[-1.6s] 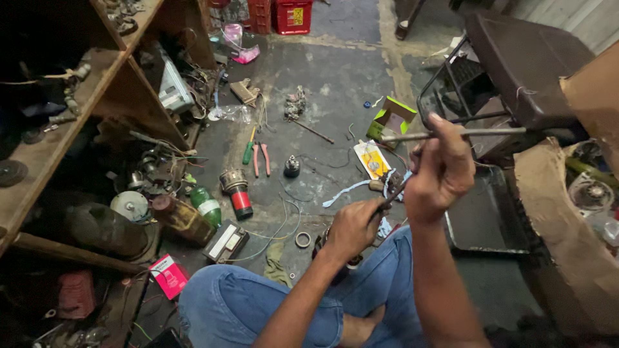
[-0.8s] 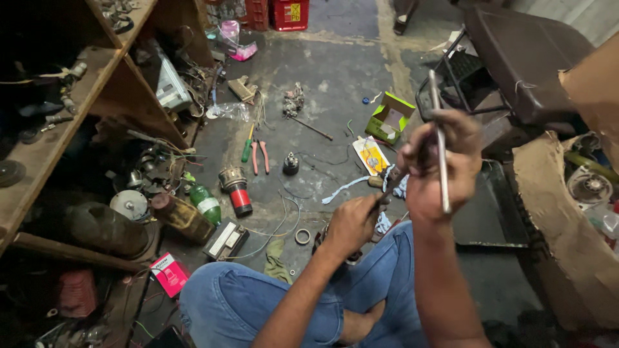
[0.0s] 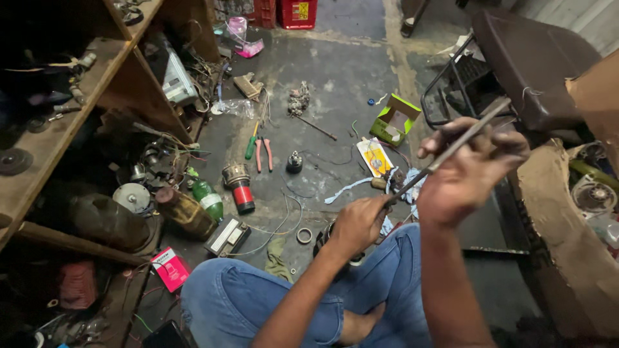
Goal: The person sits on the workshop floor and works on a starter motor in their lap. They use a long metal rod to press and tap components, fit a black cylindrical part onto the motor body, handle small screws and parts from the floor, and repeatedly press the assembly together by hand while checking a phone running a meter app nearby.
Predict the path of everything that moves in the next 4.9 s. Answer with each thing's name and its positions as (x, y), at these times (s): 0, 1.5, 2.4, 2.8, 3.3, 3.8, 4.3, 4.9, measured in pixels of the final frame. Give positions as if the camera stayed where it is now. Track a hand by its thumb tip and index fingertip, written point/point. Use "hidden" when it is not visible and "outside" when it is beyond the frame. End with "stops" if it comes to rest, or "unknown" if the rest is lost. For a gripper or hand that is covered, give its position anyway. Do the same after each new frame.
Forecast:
metal T-handle socket wrench: (433, 166) (438, 169) (418, 165) (424, 175) (414, 168) (418, 177) (434, 178) (434, 167)
right hand: (462, 142)/(500, 133) (515, 137)/(486, 126) (462, 132)/(457, 110) (490, 134)/(466, 113) (429, 136)/(428, 123) (480, 145)/(432, 134) (454, 160)/(468, 134) (471, 129)/(467, 121)

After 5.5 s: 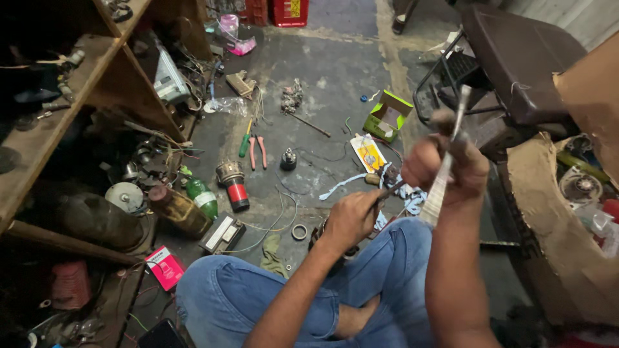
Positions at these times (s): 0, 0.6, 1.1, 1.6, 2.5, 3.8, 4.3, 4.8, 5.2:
metal T-handle socket wrench: (418, 171) (424, 159) (423, 164) (423, 162) (417, 167) (427, 171) (425, 165) (421, 162) (413, 173)
right hand: (471, 137)/(438, 119) (451, 152)/(458, 128) (447, 140)/(451, 124) (472, 126)/(453, 110) (462, 149)/(455, 116) (480, 142)/(448, 104) (444, 138)/(459, 129) (485, 126)/(439, 98) (462, 143)/(440, 153)

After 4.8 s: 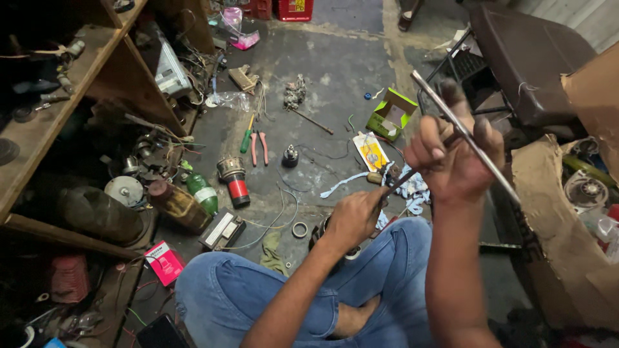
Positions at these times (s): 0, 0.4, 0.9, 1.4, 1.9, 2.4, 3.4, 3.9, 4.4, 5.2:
metal T-handle socket wrench: (426, 162) (417, 173) (419, 159) (418, 160) (425, 155) (424, 168) (418, 162) (424, 162) (417, 162) (414, 172)
starter motor with silver end cap: (339, 246) (339, 246) (337, 246) (339, 247) (339, 246) (354, 226) (355, 224) stops
left hand: (378, 205)/(384, 189) (376, 205)/(384, 190) (382, 201)/(384, 190) (378, 203)/(383, 187) (381, 204)/(383, 187) (376, 218)/(373, 192) (374, 220)/(370, 198) (376, 221)/(371, 195) (376, 215)/(373, 197) (370, 240)/(358, 201)
right hand: (493, 127)/(447, 97) (470, 145)/(446, 154) (466, 140)/(462, 115) (447, 132)/(455, 126) (503, 125)/(460, 142) (462, 138)/(445, 156) (463, 113)/(466, 107) (440, 135)/(447, 127) (416, 101)/(440, 123) (416, 141)/(438, 140)

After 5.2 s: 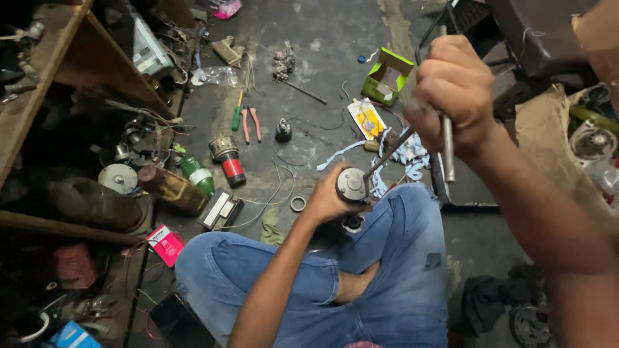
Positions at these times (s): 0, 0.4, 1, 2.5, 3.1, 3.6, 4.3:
metal T-handle socket wrench: (404, 136) (408, 137) (405, 138) (362, 156) (366, 159) (357, 162) (352, 148)
right hand: (405, 103)/(429, 100) (410, 69)/(441, 95) (433, 57)/(458, 92) (372, 131)/(380, 133) (354, 107)/(390, 121) (358, 100)/(387, 120) (384, 188)/(375, 99)

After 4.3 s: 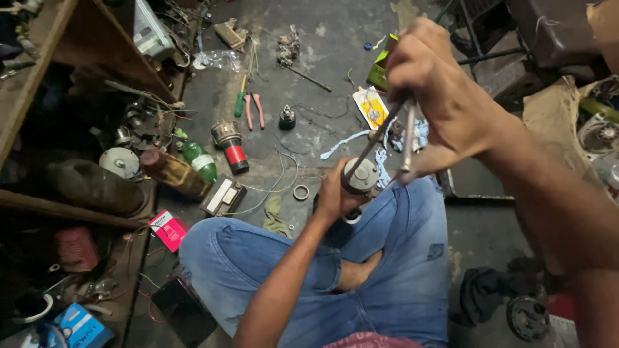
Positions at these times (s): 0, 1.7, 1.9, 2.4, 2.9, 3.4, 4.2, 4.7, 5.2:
metal T-handle socket wrench: (384, 126) (447, 101) (411, 142) (364, 167) (362, 159) stops
starter motor with silver end cap: (358, 180) (358, 186) (357, 190) (356, 195) (359, 198) (356, 196) (351, 187) stops
left hand: (372, 196)/(358, 162) (364, 206)/(356, 165) (370, 206)/(348, 169) (356, 225)/(351, 179) (357, 224)/(353, 182) (353, 220)/(350, 184) (347, 222)/(333, 217) (368, 227)/(367, 205) (367, 222)/(369, 206)
right hand: (396, 175)/(389, 84) (520, 13)/(509, 46) (431, 75)/(434, 104) (389, 150)/(399, 153) (331, 133)/(331, 128) (322, 132)/(324, 126) (382, 217)/(385, 212) (379, 220)/(380, 211) (380, 226)/(377, 212)

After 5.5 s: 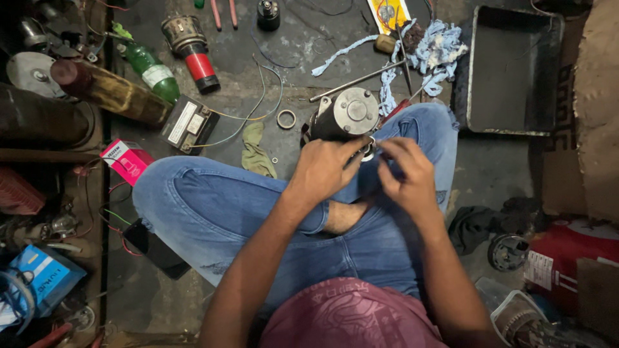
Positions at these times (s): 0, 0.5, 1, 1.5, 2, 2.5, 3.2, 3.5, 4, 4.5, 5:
starter motor with silver end cap: (348, 116) (348, 116) (347, 115) (346, 120) (345, 125) (345, 137) (345, 125) stops
black cylindrical solenoid: (268, 14) (268, 14) (268, 14) (268, 14) (268, 14) (268, 14) (268, 14) (268, 14) (268, 14) (279, 24) (385, 64)
light blue tattered rag: (439, 48) (439, 48) (439, 48) (439, 48) (439, 48) (439, 48) (442, 53) (453, 57) (438, 52) stops
small dark metal spring: hidden hidden hidden hidden hidden hidden (361, 212) (347, 215) (289, 187) (233, 127) (254, 120)
left hand: (363, 158)/(368, 141) (360, 158)/(366, 139) (364, 164)/(365, 146) (367, 187)/(371, 157) (375, 187)/(368, 169) (379, 188)/(366, 184) (390, 214)/(367, 219) (367, 238)/(375, 225) (286, 203)/(300, 190) (224, 127)/(233, 122) (247, 110)/(250, 105)
right hand: (382, 161)/(381, 146) (378, 170)/(378, 148) (404, 161)/(400, 136) (414, 97)/(415, 88) (394, 45)/(390, 39) (380, 55)/(385, 39) (421, 71)/(434, 65) (475, 50)/(478, 43) (360, 41)/(366, 24) (274, 53)/(275, 8) (396, 56)/(371, 60)

